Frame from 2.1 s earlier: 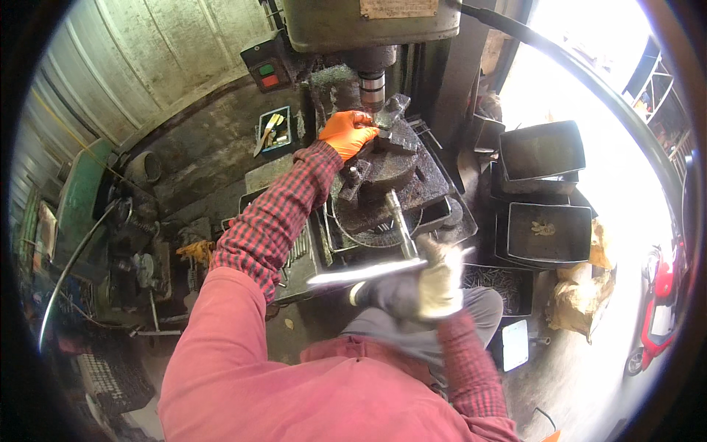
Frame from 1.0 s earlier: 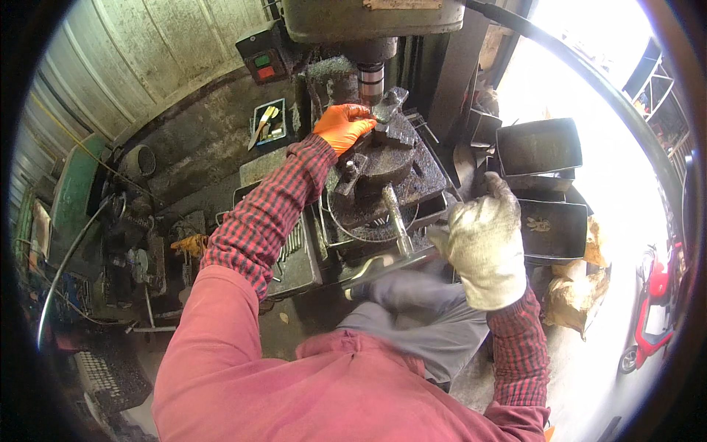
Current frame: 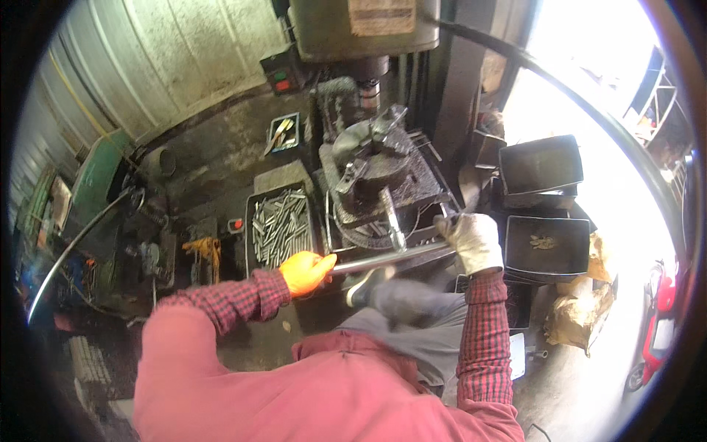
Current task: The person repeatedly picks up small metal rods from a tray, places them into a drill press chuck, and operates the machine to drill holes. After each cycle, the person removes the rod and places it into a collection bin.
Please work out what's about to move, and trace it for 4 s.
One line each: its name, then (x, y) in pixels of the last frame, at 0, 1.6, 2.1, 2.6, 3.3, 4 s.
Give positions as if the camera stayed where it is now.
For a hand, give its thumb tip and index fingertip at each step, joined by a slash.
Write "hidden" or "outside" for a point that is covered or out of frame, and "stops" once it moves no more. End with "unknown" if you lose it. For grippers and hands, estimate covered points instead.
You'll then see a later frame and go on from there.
long steel drill press feed lever: (602, 119) (558, 134) (554, 141) (548, 146) (538, 149) (541, 148)
left hand: (332, 258)/(326, 278) (301, 305)/(303, 310) (305, 305)/(307, 310) (301, 306)/(303, 311) stops
right hand: (440, 217)/(461, 229) (661, 279)/(667, 299) (642, 282)/(642, 312) (628, 284)/(624, 321) (620, 284)/(607, 329) (612, 289)/(606, 325)

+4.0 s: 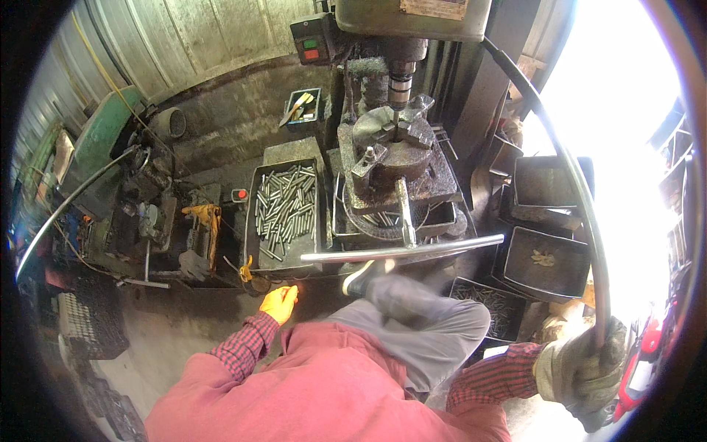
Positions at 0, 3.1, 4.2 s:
steel T-handle chuck wrench: (410, 251) (410, 251) (403, 237)
long steel drill press feed lever: (570, 166) (644, 166) (629, 131)
small metal rod: hidden (342, 222) (334, 256)
left hand: (294, 290)/(295, 296) (340, 231)/(340, 228) (321, 245)/(323, 248)
right hand: (613, 322)/(600, 357) (660, 294)/(677, 268) (372, 238)/(380, 210)

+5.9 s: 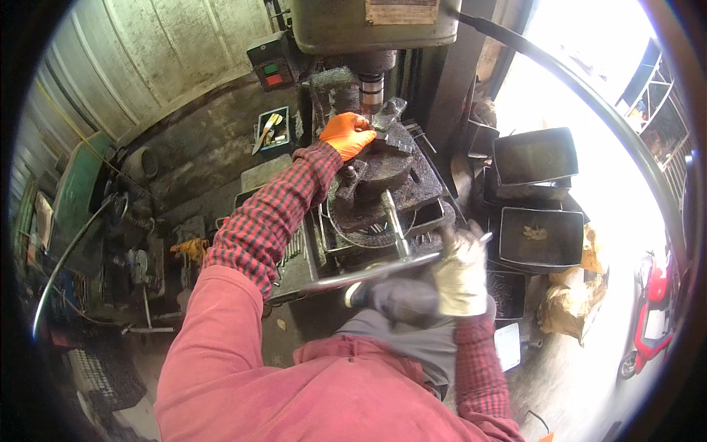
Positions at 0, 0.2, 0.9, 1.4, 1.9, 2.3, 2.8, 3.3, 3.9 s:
small wooden-handled brush: (266, 133) (266, 133) (266, 133) (266, 133) (266, 133) (266, 133) (264, 137) (260, 135) (347, 123)
left hand: (372, 135)/(367, 130) (372, 136)/(367, 132) (372, 137)/(364, 124) (326, 281)/(335, 287) (304, 262)/(313, 274) (260, 148)/(244, 142) (247, 139)/(245, 137) (245, 134)/(241, 134) (307, 125)/(313, 124)
right hand: (440, 253)/(436, 233) (359, 276)/(363, 251) (369, 299)/(372, 286) (447, 210)/(468, 207) (445, 219)/(464, 230) (445, 218)/(469, 229) stops

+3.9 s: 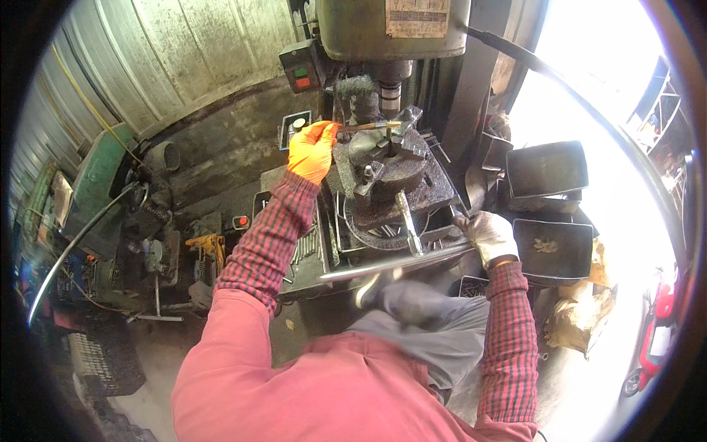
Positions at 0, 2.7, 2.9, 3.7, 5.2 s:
long steel drill press feed lever: (614, 130) hidden (571, 144) (559, 146) (577, 146)
small wooden-handled brush: (367, 127) (288, 134) stops
left hand: (330, 127)/(335, 127) (307, 266)/(299, 263) stops

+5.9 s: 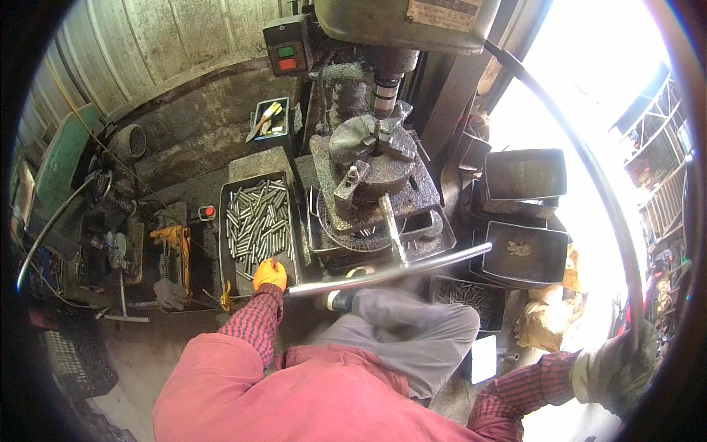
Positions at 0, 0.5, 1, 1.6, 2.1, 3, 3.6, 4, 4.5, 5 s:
steel T-handle chuck wrench: (403, 271) (403, 271) (403, 271) (403, 271) (399, 270) (428, 261) (414, 272) (409, 271) (412, 260) (412, 260)
long steel drill press feed lever: (594, 164) (607, 162) (616, 161) (623, 154) stops
small metal rod: (273, 263) (274, 262) (273, 262) hidden hidden (373, 126) (371, 127) (370, 127) hidden hidden
left hand: (279, 263)/(272, 261) (279, 263)/(272, 261) (279, 262)/(272, 261) (288, 261)/(285, 236) (330, 289)/(340, 276) (380, 137)/(373, 129) (373, 136)/(369, 136) (374, 137)/(371, 135) (359, 130)/(357, 122) (300, 139)/(300, 130)

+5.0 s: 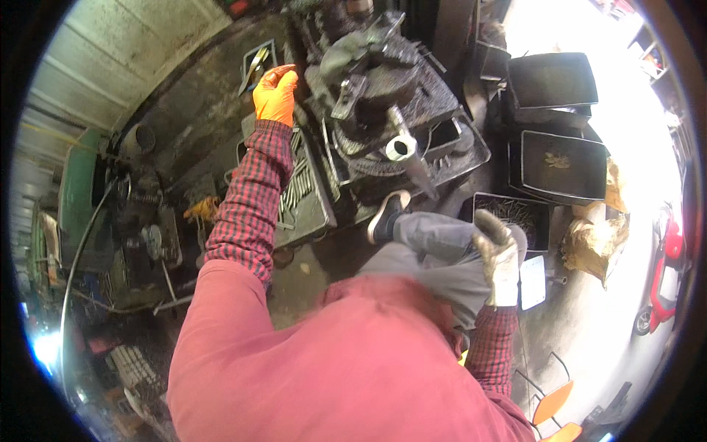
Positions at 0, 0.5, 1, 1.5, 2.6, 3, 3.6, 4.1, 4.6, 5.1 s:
small metal rod: hidden hidden hidden hidden (310, 228) (313, 235) (330, 235) (284, 135) (355, 36) (366, 43)
left hand: (293, 75)/(290, 66) (373, 160)/(366, 154) (388, 155)/(378, 153) (378, 153)/(369, 151) (314, 237)/(313, 223) (296, 234)/(301, 228) (314, 233)/(320, 240) (286, 149)/(291, 143) (353, 35)/(353, 36) (371, 48)/(361, 46)
right hand: (474, 235)/(482, 214) (496, 251)/(507, 228) (530, 269)/(540, 258) (526, 265)/(530, 256) (505, 266)/(508, 251) (498, 265)/(502, 249) (495, 269)/(500, 252) (493, 268)/(501, 252) (506, 284)/(511, 272) (442, 225)/(453, 201)

